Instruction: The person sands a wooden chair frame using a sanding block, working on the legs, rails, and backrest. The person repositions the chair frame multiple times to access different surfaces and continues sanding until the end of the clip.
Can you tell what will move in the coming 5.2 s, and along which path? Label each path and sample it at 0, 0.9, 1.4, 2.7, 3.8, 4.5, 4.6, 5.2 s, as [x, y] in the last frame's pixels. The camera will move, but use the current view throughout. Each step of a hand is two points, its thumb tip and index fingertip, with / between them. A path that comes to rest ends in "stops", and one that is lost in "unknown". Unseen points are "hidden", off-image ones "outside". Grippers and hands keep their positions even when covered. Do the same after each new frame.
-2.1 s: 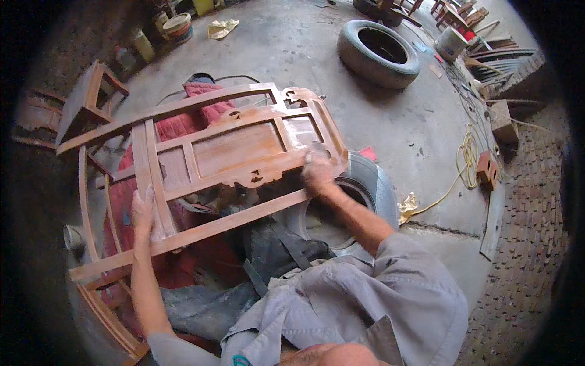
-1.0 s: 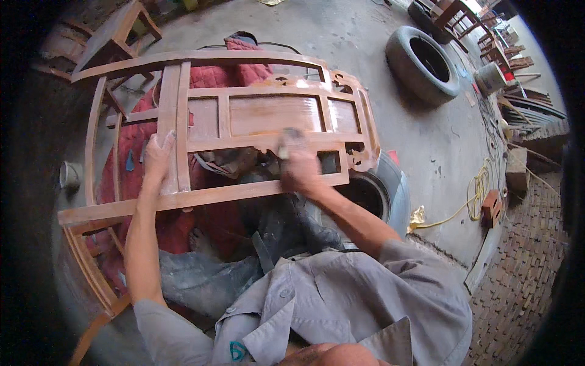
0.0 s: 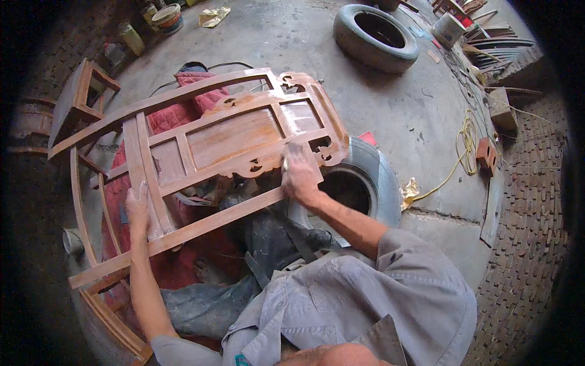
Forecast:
sanding block: [291, 154] [301, 153] [300, 155] [266, 168] [252, 174] [282, 160] [282, 159] [289, 146]
right hand: [289, 167]/[287, 151] [306, 167]/[293, 148] [310, 170]/[291, 153] [275, 186]/[259, 167] [263, 195]/[245, 171] [289, 172]/[289, 148] [289, 174]/[289, 150] [290, 162]/[289, 152]

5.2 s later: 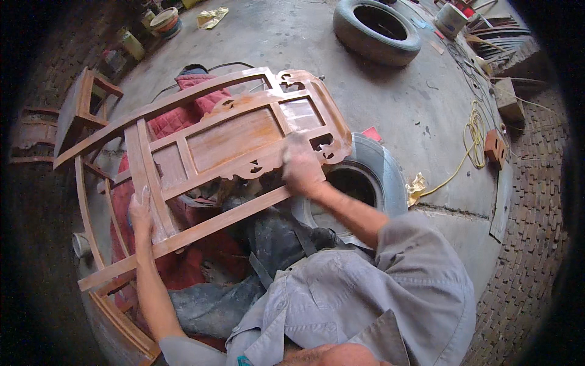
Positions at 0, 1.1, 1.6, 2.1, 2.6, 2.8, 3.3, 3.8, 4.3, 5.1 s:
sanding block: [293, 145] [292, 130] [274, 101] [271, 108] [307, 94] [266, 104] [279, 97] [244, 98] [243, 107] [277, 97]
left hand: [151, 183]/[149, 188] [149, 188]/[147, 194] [151, 185]/[149, 189] [147, 189]/[146, 196] [150, 167]/[141, 170] [148, 160]/[138, 166] [148, 157]/[141, 169] [151, 153]/[145, 163] [149, 158]/[143, 168] [146, 160]/[141, 170]
right hand: [295, 161]/[293, 151] [291, 149]/[288, 123] [279, 115]/[274, 96] [274, 118]/[272, 105] [304, 101]/[304, 98] [269, 115]/[271, 106] [269, 112]/[263, 96] [247, 111]/[242, 90] [250, 119]/[239, 102] [261, 120]/[257, 102]

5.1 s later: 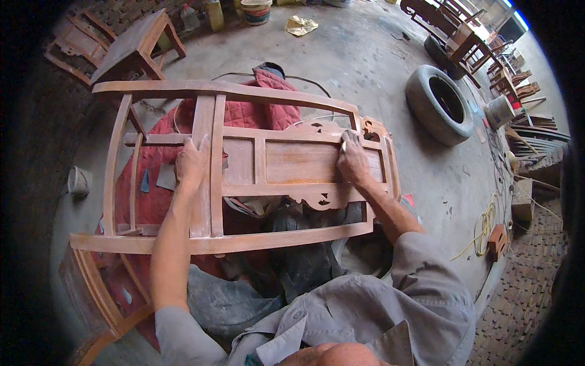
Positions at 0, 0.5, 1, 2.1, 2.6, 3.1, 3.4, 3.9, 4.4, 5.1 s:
sanding block: [348, 140] [317, 141] [333, 141] [307, 130] [354, 139] [332, 137] [328, 140] [349, 139] [356, 121] [347, 113]
right hand: [327, 155]/[328, 136] [315, 156]/[314, 137] [333, 157]/[330, 142] [310, 141]/[307, 120] [338, 154]/[338, 150] [326, 153]/[329, 144] [327, 154]/[331, 139] [343, 148]/[349, 129] [350, 136]/[353, 118] [332, 121]/[334, 114]

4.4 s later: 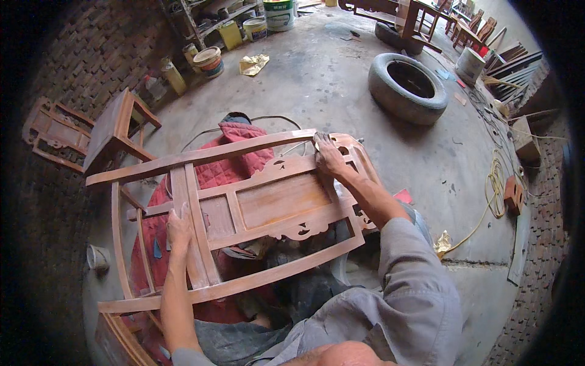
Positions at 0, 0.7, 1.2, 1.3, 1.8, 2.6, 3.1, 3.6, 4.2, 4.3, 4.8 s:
sanding block: [320, 141] [310, 136] [287, 141] [293, 143] [303, 143] [309, 141] [316, 154] [325, 147] [346, 176] [353, 182] [349, 208]
right hand: [319, 157]/[317, 139] [298, 149]/[298, 141] [290, 149]/[289, 141] [292, 153]/[290, 145] [299, 158]/[297, 143] [311, 149]/[311, 143] [319, 161]/[315, 143] [323, 162]/[318, 146] [347, 187]/[343, 167] [353, 192]/[353, 170] [355, 212]/[354, 196]

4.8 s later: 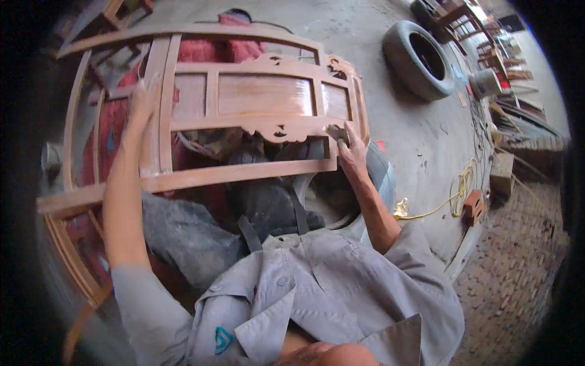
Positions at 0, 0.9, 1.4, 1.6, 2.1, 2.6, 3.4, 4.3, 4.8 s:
sanding block: [337, 134] [304, 122] [329, 120] [317, 112] [310, 105] [311, 95] [286, 90] [237, 77] [235, 104]
left hand: [161, 80]/[152, 82] [169, 68]/[172, 78] [166, 79]/[159, 86] [160, 77]/[150, 86] [157, 80]/[148, 91] [158, 82]/[147, 93] [162, 81]/[156, 90] [172, 72]/[160, 83] [170, 74]/[159, 85]
right hand: [343, 140]/[346, 124] [306, 137]/[300, 113] [327, 125]/[333, 108] [317, 126]/[318, 107] [310, 120]/[312, 100] [310, 110]/[314, 91] [297, 104]/[288, 81] [253, 86]/[232, 77] [253, 103]/[232, 94]

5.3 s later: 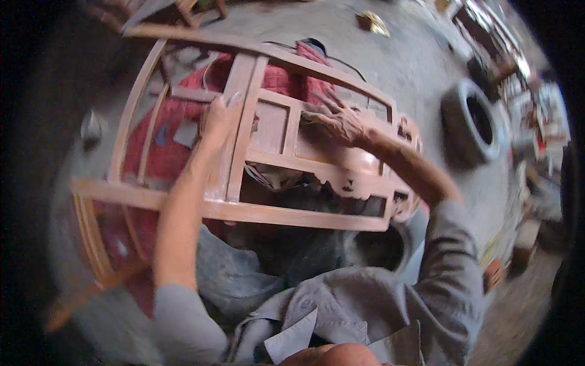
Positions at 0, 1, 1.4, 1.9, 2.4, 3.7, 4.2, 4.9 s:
sanding block: [310, 117] [298, 158] [297, 148] [305, 133] [312, 156] [317, 161] [313, 117] [318, 123]
left hand: [236, 99]/[224, 107] [225, 100]/[209, 110] [227, 99]/[211, 107] [233, 100]/[222, 106] [240, 96]/[225, 103] stops
right hand: [319, 137]/[302, 122] [298, 162]/[295, 151] [298, 151]/[298, 138] [313, 135]/[308, 126] [333, 157]/[311, 151] [337, 174]/[315, 158] [325, 126]/[308, 117] [333, 136]/[316, 119]

